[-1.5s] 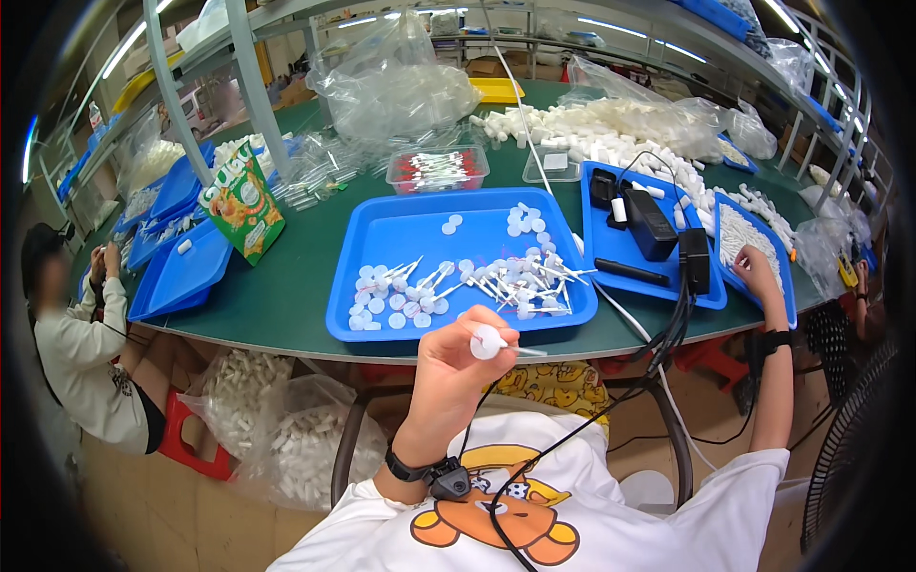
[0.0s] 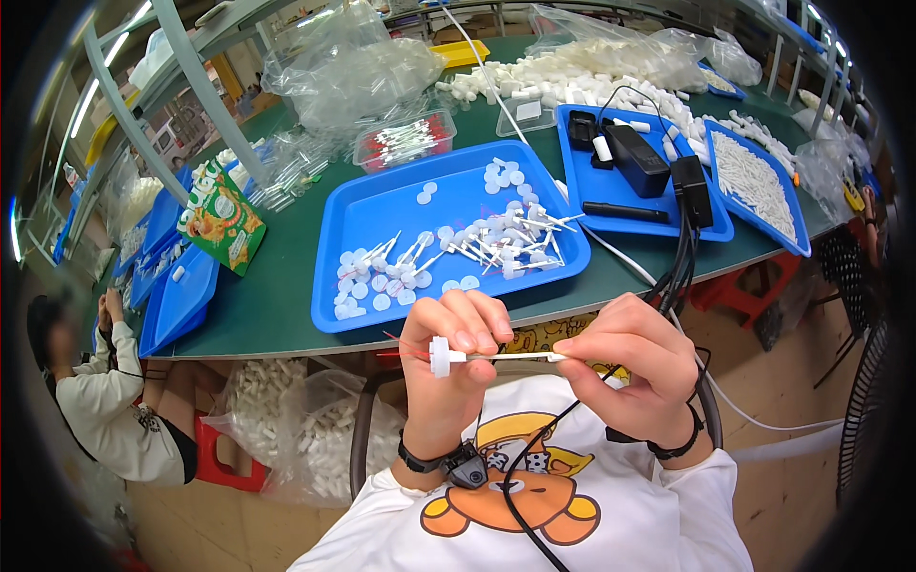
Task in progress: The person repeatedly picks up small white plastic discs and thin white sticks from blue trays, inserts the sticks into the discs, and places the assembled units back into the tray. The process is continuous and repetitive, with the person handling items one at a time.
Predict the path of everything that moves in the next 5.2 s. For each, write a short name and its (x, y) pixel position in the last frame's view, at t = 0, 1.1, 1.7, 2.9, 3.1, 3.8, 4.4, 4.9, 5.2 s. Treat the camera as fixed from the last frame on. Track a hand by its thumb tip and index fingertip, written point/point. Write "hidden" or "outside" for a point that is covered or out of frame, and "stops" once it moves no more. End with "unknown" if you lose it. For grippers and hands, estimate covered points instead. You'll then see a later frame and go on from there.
white disc with thin stem: (442, 356) (492, 361) (519, 377) (529, 388) (533, 376) (573, 327) (564, 318) (431, 273) (435, 278)
thin white stick sleeve: (558, 356) (563, 363) (560, 374) (565, 385) (565, 374) (593, 333) (588, 325) (446, 267) (456, 271)
left hand: (490, 382)/(457, 348) (542, 386)/(512, 355) (561, 397)/(537, 367) (558, 406)/(545, 378) (562, 395)/(549, 367) (557, 344)/(554, 319) (556, 348)/(543, 311) (440, 278)/(421, 269) (444, 279)/(427, 271)
right hand: (561, 365)/(564, 345) (565, 366)/(571, 348) (563, 378)/(569, 363) (571, 385)/(577, 373) (569, 379)/(576, 362) (600, 343)/(606, 332) (599, 335)/(598, 319) (597, 336)/(592, 321) (592, 340)/(588, 327)

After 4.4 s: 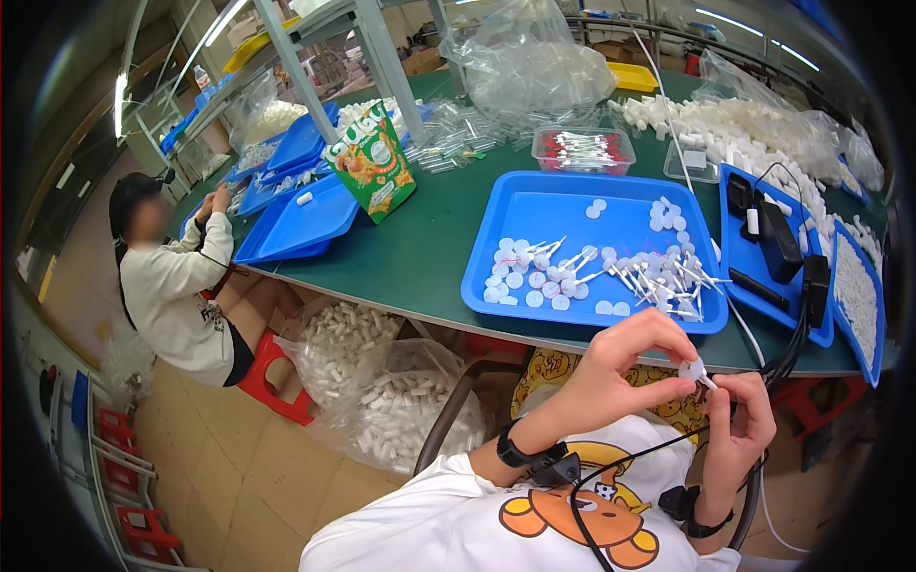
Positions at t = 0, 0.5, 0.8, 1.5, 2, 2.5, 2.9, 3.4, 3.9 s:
white disc with thin stem: (693, 370) (589, 288) (590, 294) (593, 304) stops
thin white stick sleeve: (710, 383) (608, 288) (614, 295) stops
left hand: (682, 395)/(686, 359) (595, 295)/(582, 281) (597, 297)/(586, 284) (538, 250)/(542, 239) (532, 254)/(539, 242) (519, 253)/(532, 240) (520, 245)/(520, 242) (500, 256)/(511, 220) (507, 260)/(520, 230)
right hand: (711, 395)/(717, 381) (709, 396)/(712, 381) (704, 398)/(707, 386) (696, 399)/(697, 388) (840, 327)/(838, 324) (863, 305)/(860, 304) (863, 334)/(863, 330) (849, 330)/(851, 327) (853, 319)/(855, 317)

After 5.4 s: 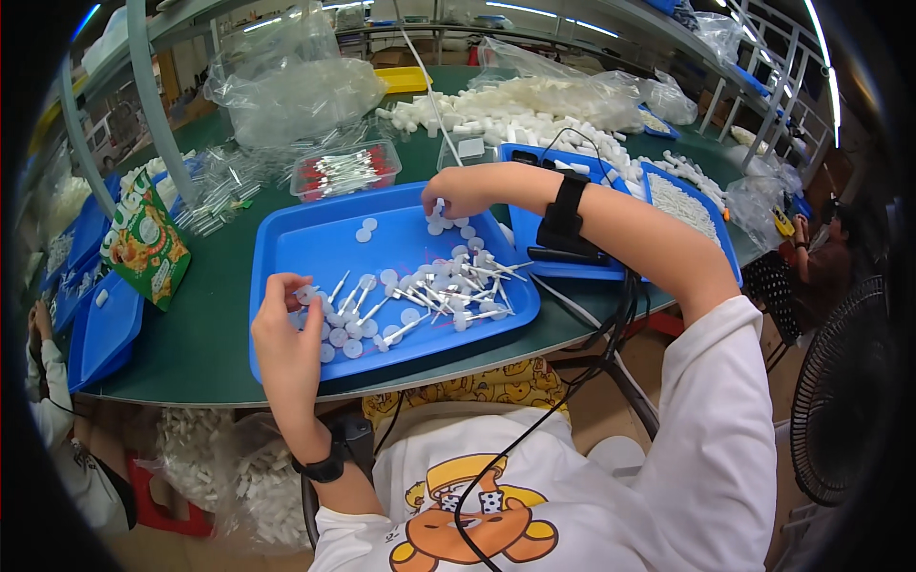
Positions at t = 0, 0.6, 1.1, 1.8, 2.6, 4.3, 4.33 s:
assembled white disc and stick: (308, 296) (318, 293) (311, 294) (279, 297) (282, 298) (439, 379) (440, 377)
white plastic disc: (437, 209) (436, 180) hidden hidden hidden hidden hidden
thin stem with red wire: hidden hidden hidden hidden (314, 167) (581, 379) (581, 376)
left hand: (313, 300)/(300, 288) (322, 301)/(305, 282) (315, 303)/(298, 275) (299, 301)/(287, 279) (303, 299)/(290, 279) (477, 402)/(461, 377) (476, 400)/(461, 374)
right hand: (449, 214)/(430, 214) (440, 192)/(428, 192) (398, 171)/(398, 164) (331, 183)/(328, 174) (328, 170)/(324, 167) (593, 394)/(586, 372) (593, 392)/(586, 370)

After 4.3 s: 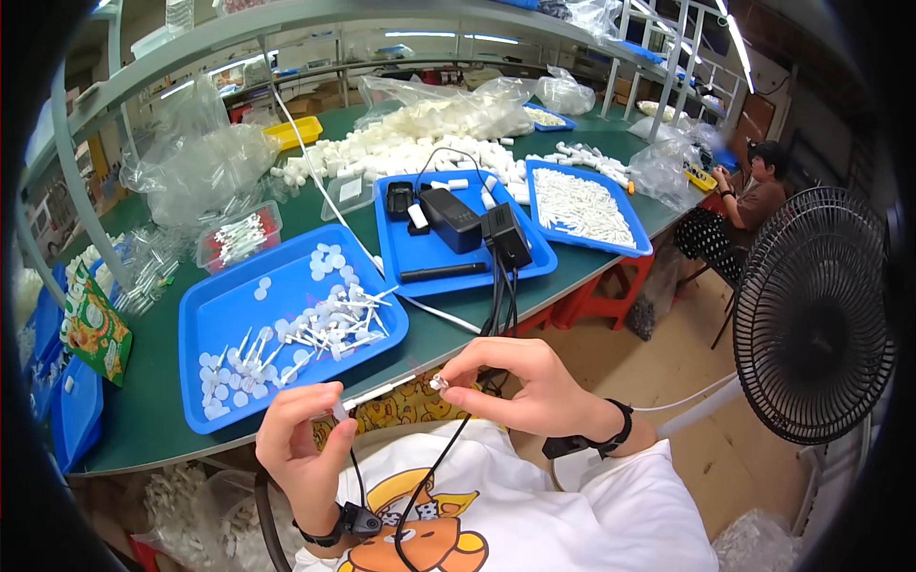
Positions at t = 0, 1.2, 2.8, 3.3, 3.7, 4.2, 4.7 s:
assembled white disc and stick: (345, 408) (322, 380) (251, 291) stops
white plastic disc: hidden hidden hidden (277, 267) (334, 357) (423, 382) (417, 427)
thin stem with red wire: (438, 383) (444, 358) (241, 406) (270, 417) (303, 426) (354, 435) (404, 439)
left hand: (350, 419)/(326, 398) (324, 397)/(291, 372) (213, 390)/(231, 364) (266, 388)/(287, 364) (283, 404)/(330, 399) (388, 447)/(406, 448) (390, 444)/(404, 440)
right hand: (455, 396)/(442, 377) (455, 375)/(446, 353) (283, 278)/(266, 269) (278, 275)/(277, 267) (351, 373)/(328, 351) (430, 406)/(412, 367) (432, 448)/(399, 410)

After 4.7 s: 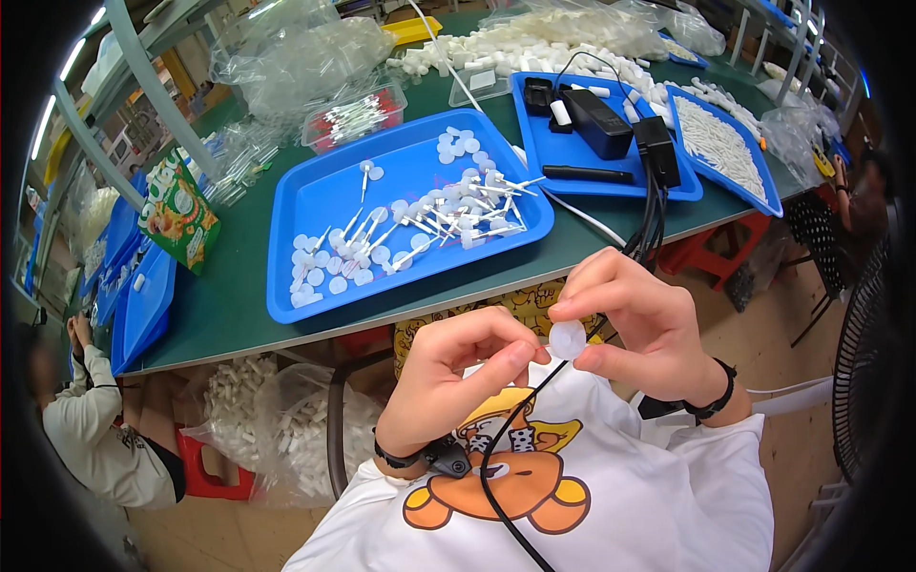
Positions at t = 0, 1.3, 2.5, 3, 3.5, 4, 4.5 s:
white plastic disc: (567, 339) (552, 338) (554, 318) (564, 331) (562, 340) (551, 334) (539, 319)
thin stem with red wire: (541, 352) (540, 358) (537, 332) (543, 332) (540, 335) hidden hidden
left hand: (525, 355)/(538, 353) (523, 355)/(536, 354) (523, 342)/(545, 319) (533, 347)/(564, 311) (534, 344)/(560, 314) (536, 337)/(559, 329) (516, 338)/(548, 324)
right hand: (574, 368)/(554, 314) (559, 361)/(546, 310) (568, 339)/(542, 293) (563, 352)/(545, 308) (548, 370)/(551, 316) (551, 359)/(543, 312) (551, 339)/(529, 298)

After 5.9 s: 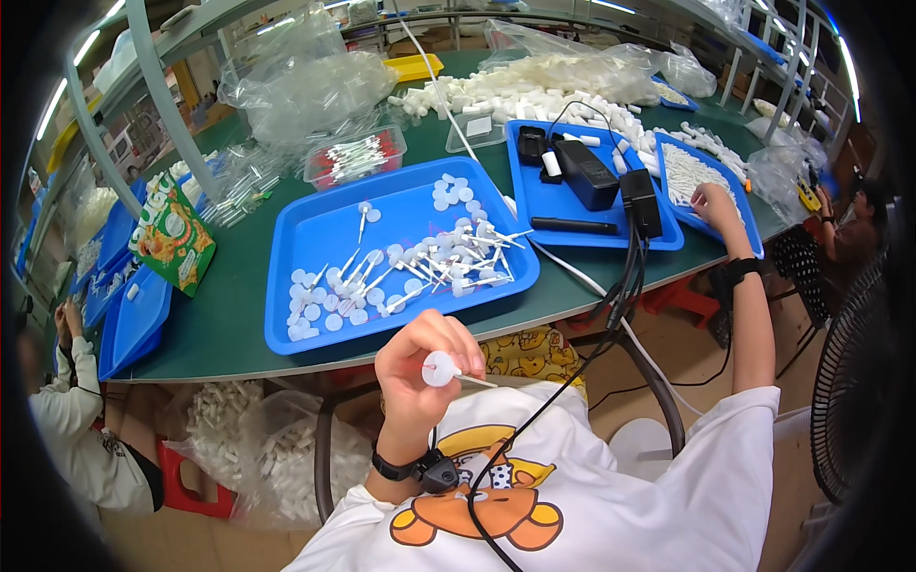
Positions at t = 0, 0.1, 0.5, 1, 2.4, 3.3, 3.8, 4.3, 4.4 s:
white plastic disc: (438, 369) (431, 363) (413, 357) (427, 372) (495, 377) (489, 384) (388, 354) (305, 331) (309, 332)
thin stem with red wire: (474, 379) (468, 377) (455, 371) (479, 373) (514, 376) (508, 384) (410, 350) (322, 325) (325, 325)
thin white stick sleeve: hidden hidden (642, 197) (543, 370) (537, 375) (535, 381) (455, 345) (358, 320) (361, 321)
left hand: (463, 371)/(452, 365) (458, 364)/(447, 364) (439, 368)/(432, 360) (454, 379)/(451, 365) (528, 384)/(516, 366) (529, 393)/(512, 372) (421, 352)/(406, 344) (328, 325)/(318, 326) (333, 332)/(322, 323)
right hand: (696, 207)/(696, 201) (699, 197)/(698, 191) (658, 203)/(658, 193) (546, 378)/(551, 358) (539, 382)/(547, 366) (544, 387)/(553, 370) (530, 340)/(535, 322) (458, 244)/(451, 243) (453, 248)/(447, 247)

